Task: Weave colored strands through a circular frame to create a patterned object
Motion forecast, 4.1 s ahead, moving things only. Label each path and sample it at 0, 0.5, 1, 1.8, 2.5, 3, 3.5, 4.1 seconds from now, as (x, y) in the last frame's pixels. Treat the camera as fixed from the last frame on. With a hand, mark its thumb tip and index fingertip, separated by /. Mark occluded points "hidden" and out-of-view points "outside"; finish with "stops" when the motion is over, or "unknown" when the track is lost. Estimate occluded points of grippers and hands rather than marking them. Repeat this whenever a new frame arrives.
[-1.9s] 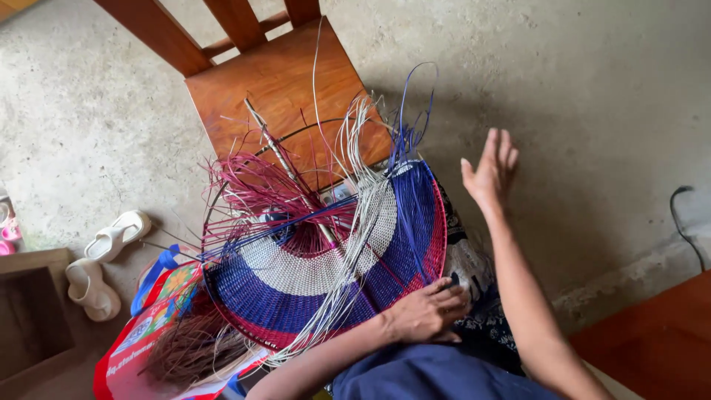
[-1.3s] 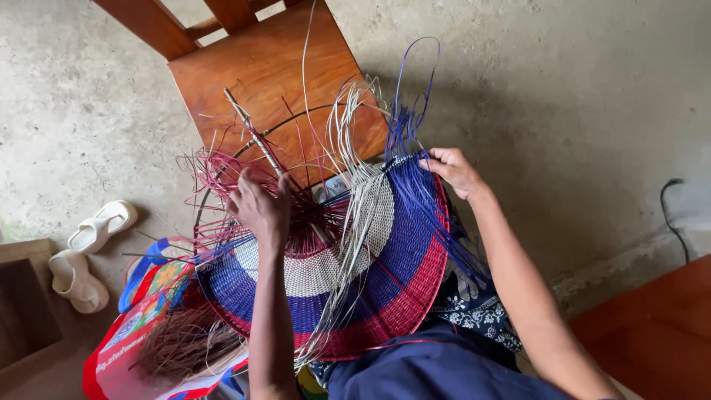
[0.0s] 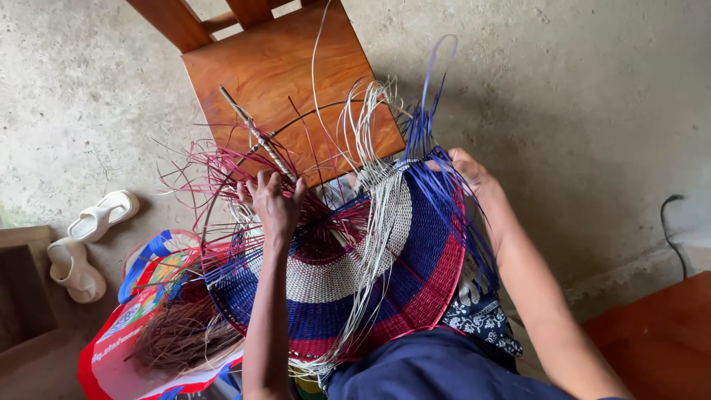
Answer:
left hand: (301, 181)/(287, 185) (307, 179)/(291, 183) (309, 180)/(293, 186) (308, 181)/(293, 185) (394, 164)/(396, 147) (439, 215)/(440, 171) (423, 163)/(431, 148) (416, 155)/(429, 149)
right hand: (429, 162)/(428, 158) (384, 171)/(397, 166) (401, 59)/(406, 70) (388, 73)/(401, 57) (404, 210)/(403, 209) (456, 159)/(452, 159) (451, 163)/(445, 151) (436, 142)/(434, 140)

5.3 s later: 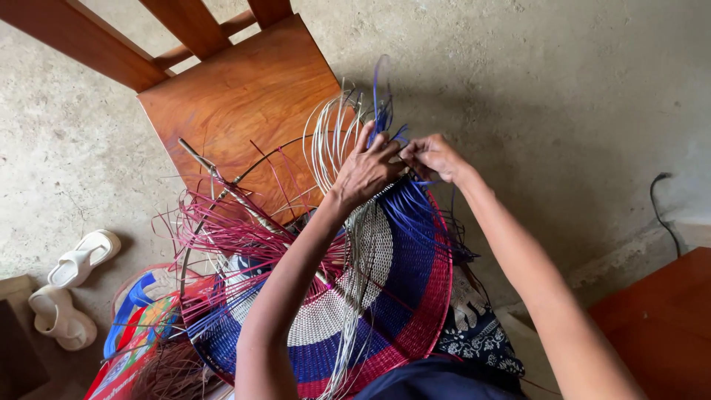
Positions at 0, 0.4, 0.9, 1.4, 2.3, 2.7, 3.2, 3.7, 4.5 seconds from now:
left hand: (397, 173)/(401, 167) (394, 171)/(392, 173) (397, 165)/(398, 166) (396, 159)/(399, 164) (383, 166)/(379, 166) (387, 175)/(385, 171) (387, 162)/(385, 164) (395, 158)/(396, 161) (385, 172)/(380, 170)
right hand: (410, 154)/(406, 154) (623, 29)/(597, 31) (405, 161)/(401, 163) outside (398, 172)/(401, 175) (400, 177)/(395, 169) (391, 171)/(390, 163) outside/(662, 1) (393, 175)/(383, 167)

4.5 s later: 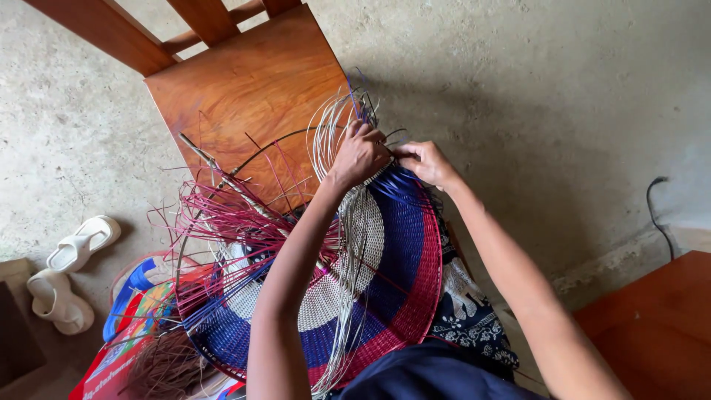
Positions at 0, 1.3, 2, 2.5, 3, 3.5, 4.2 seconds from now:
red, white and blue woven piece on circular frame: (313, 264) (313, 263) (312, 262) (314, 261) (314, 262) (308, 261) (299, 267)
left hand: (390, 160)/(384, 158) (386, 158)/(380, 156) (393, 149)/(393, 150) (394, 142)/(392, 141) (389, 155)/(382, 150) (323, 213)/(321, 214) (255, 253)/(257, 251)
right hand: (397, 163)/(388, 154) (392, 160)/(386, 156) (658, 3)/(624, 10) (394, 162)/(396, 166) (393, 153)/(383, 151) (389, 155)/(385, 154) (367, 153)/(371, 132)

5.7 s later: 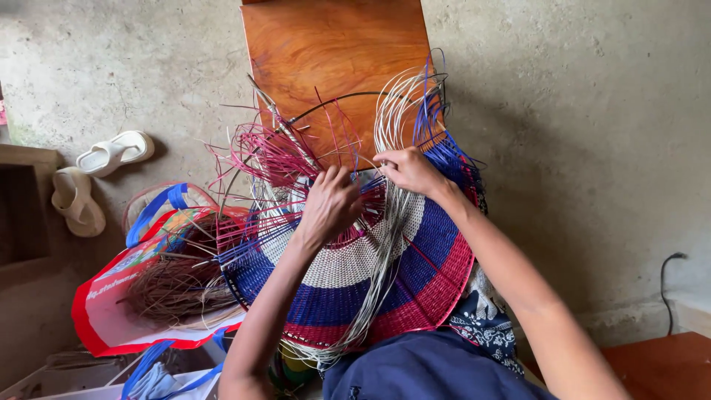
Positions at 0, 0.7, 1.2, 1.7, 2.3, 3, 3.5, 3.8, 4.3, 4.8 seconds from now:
left hand: (354, 201)/(350, 199) (343, 214)/(339, 206) (371, 171)/(369, 172) (391, 187)/(379, 190) (378, 173)/(369, 175) (375, 177)/(377, 177) (388, 185)/(379, 187) (383, 184)/(374, 185) stops
right hand: (385, 165)/(374, 158) (393, 158)/(390, 159) (392, 167)/(394, 170) (397, 169)/(408, 173) (392, 151)/(391, 148) (395, 171)/(398, 174) (394, 161)/(397, 164) (391, 171)/(401, 165) (383, 163)/(391, 165) (462, 140)/(456, 126)

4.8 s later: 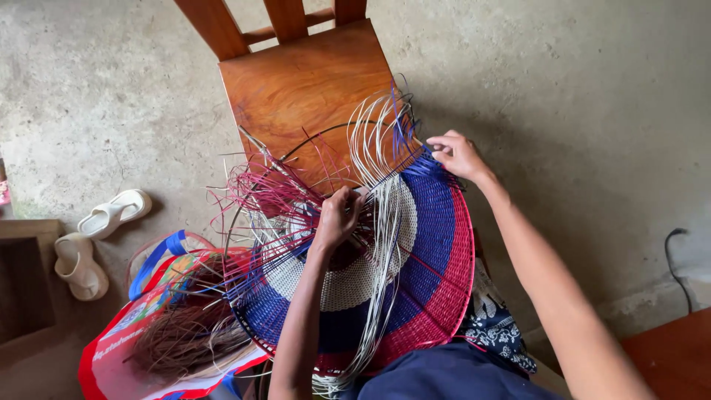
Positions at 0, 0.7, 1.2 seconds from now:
red, white and blue woven piece on circular frame: (349, 251) (365, 244) (374, 261)
left hand: (364, 198)/(358, 201) (315, 254)/(312, 256) (268, 316)/(269, 316)
right hand: (435, 150)/(427, 139) (463, 133)/(455, 126) (513, 153)/(504, 143)

